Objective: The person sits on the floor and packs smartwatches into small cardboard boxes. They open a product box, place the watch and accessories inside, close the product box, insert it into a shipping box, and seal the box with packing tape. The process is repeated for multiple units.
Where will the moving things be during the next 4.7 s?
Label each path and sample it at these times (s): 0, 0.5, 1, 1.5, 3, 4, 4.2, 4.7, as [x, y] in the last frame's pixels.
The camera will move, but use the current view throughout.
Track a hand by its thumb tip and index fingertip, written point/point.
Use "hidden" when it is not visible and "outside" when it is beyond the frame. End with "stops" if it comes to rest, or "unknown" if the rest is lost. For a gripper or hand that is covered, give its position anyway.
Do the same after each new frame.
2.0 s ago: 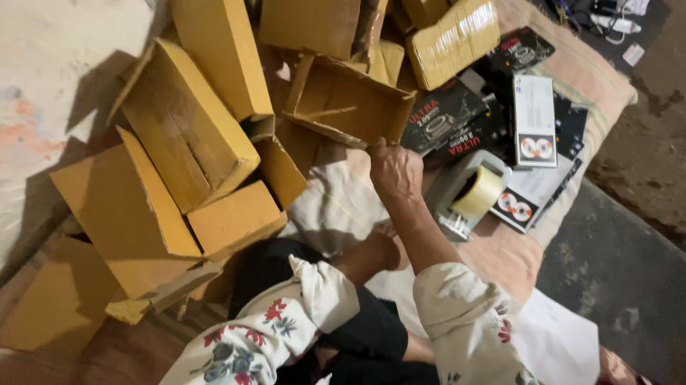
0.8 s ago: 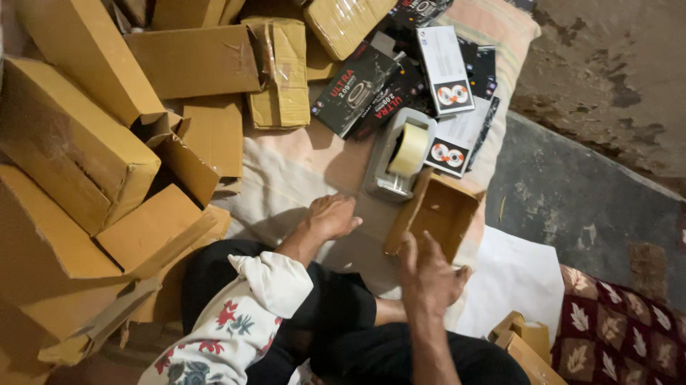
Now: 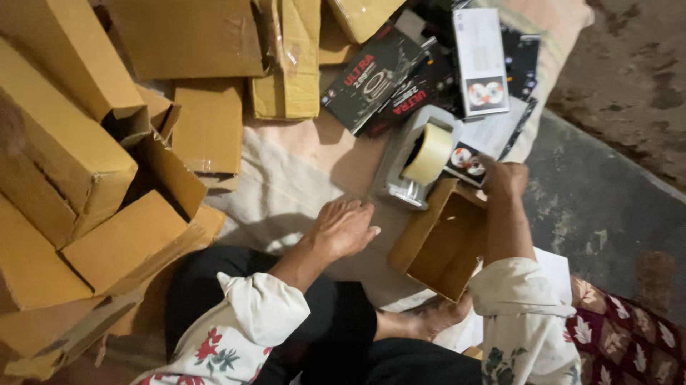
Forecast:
white smartwatch box tray: [481, 62] [492, 57] [384, 194] [365, 245] [374, 244] [467, 279] [469, 271] [456, 272]
black ULTRA smartwatch box lid: hidden hidden hidden [346, 276] [363, 261] [348, 241] [350, 235] [329, 286]
left hand: [377, 230]/[364, 217] [374, 233]/[367, 219] [370, 174]/[358, 148] [341, 216]/[339, 201] [347, 201]/[346, 170] [342, 223]/[355, 166] [346, 223]/[355, 166] [372, 181]/[383, 193]
right hand: [484, 155]/[492, 170] [468, 107]/[521, 80] [379, 233]/[438, 199] [377, 233]/[370, 224] [379, 236]/[363, 222] [419, 264]/[429, 248] [414, 259]/[415, 253] [401, 258]/[404, 246]

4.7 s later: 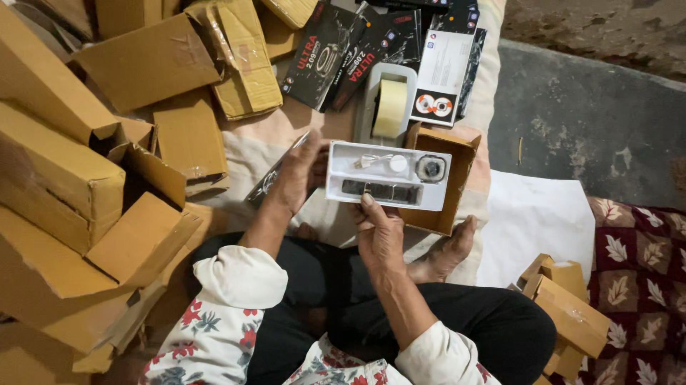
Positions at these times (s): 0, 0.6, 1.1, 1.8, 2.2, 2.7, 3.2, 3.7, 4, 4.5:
white smartwatch box tray: [389, 176] [369, 180] [368, 184] [361, 170] [359, 171] [364, 166] [391, 187] [366, 168] [375, 180] [377, 177]
black ULTRA smartwatch box lid: [277, 174] [277, 174] [277, 174] [277, 174] [277, 174] [277, 174] [277, 174] [277, 174] [286, 172] [290, 150]
left hand: [319, 139]/[338, 150] [314, 134]/[315, 156] [321, 137]/[320, 160] [306, 139]/[314, 157] [302, 136]/[310, 155] [299, 137]/[312, 146] [354, 178]/[371, 175] [333, 146]/[339, 156] [318, 190]/[290, 145] [299, 136]/[304, 144]
right hand: [369, 198]/[371, 189] [432, 204]/[420, 193] [400, 198]/[434, 176] [338, 201]/[388, 157] [314, 243]/[331, 194] [373, 207]/[424, 181] [434, 175]/[447, 149] [375, 213]/[371, 199] [386, 224]/[379, 210] [386, 217]/[377, 206]

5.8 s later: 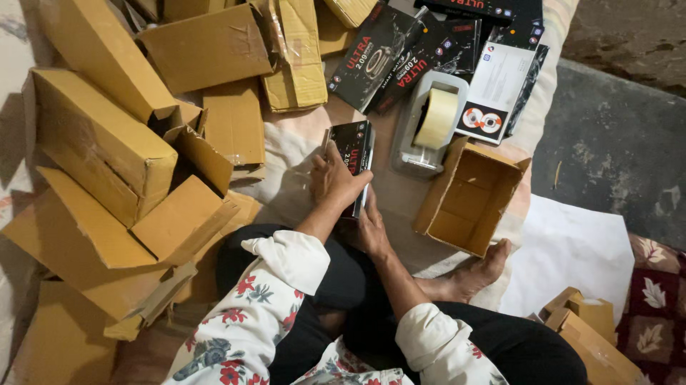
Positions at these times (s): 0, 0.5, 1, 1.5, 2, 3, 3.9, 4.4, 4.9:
small brown cardboard shipping box: [473, 197] [473, 197] [473, 197] [473, 197] [473, 197] [484, 173] [376, 209] [376, 205] [395, 204]
black ULTRA smartwatch box lid: [349, 166] [351, 171] [351, 168] [346, 165] [344, 165] [486, 247] [420, 234] [396, 216] [389, 211]
left hand: [368, 176]/[326, 141] [368, 190]/[333, 142] [349, 196]/[323, 149] [307, 158]/[294, 139] [313, 151]/[291, 152] [425, 208]/[411, 201] [404, 265]/[393, 249] [394, 252]/[396, 247] [414, 248]/[419, 244]
right hand: [359, 205]/[368, 180] [362, 206]/[344, 208] [380, 176]/[383, 177] [371, 195]/[374, 201] [372, 188]/[382, 189] [504, 276]/[493, 253] [455, 229]/[449, 205] [427, 198]/[419, 189] [407, 194]/[409, 184]

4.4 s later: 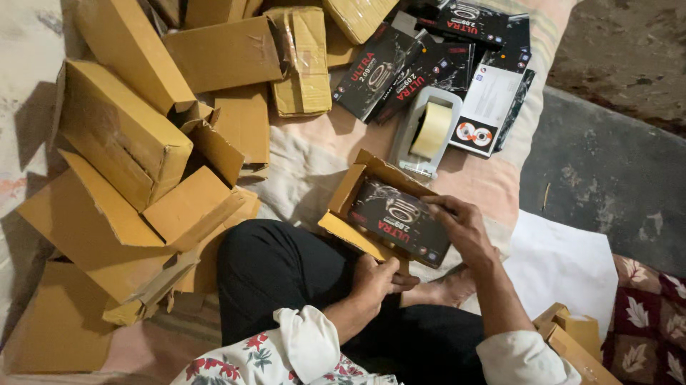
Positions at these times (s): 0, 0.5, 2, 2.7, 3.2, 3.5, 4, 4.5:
small brown cardboard shipping box: [381, 214] [398, 214] [415, 217] [407, 223] [405, 211] [358, 179] [361, 176] [366, 179]
black ULTRA smartwatch box lid: [401, 221] [392, 216] [416, 215] hidden hidden hidden hidden hidden
left hand: [396, 260]/[397, 257] [415, 258]/[419, 255] [419, 240]/[422, 188] [397, 255]/[455, 229] [433, 255]/[406, 198] [393, 200]/[353, 164] [385, 197]/[364, 173] [398, 191]/[374, 152]
right hand: [430, 209]/[422, 200] [411, 205]/[413, 195] [415, 247]/[436, 239] [457, 252]/[482, 245] [427, 240]/[446, 204] [394, 195]/[385, 201] [388, 207]/[397, 192] [388, 223]/[393, 205]

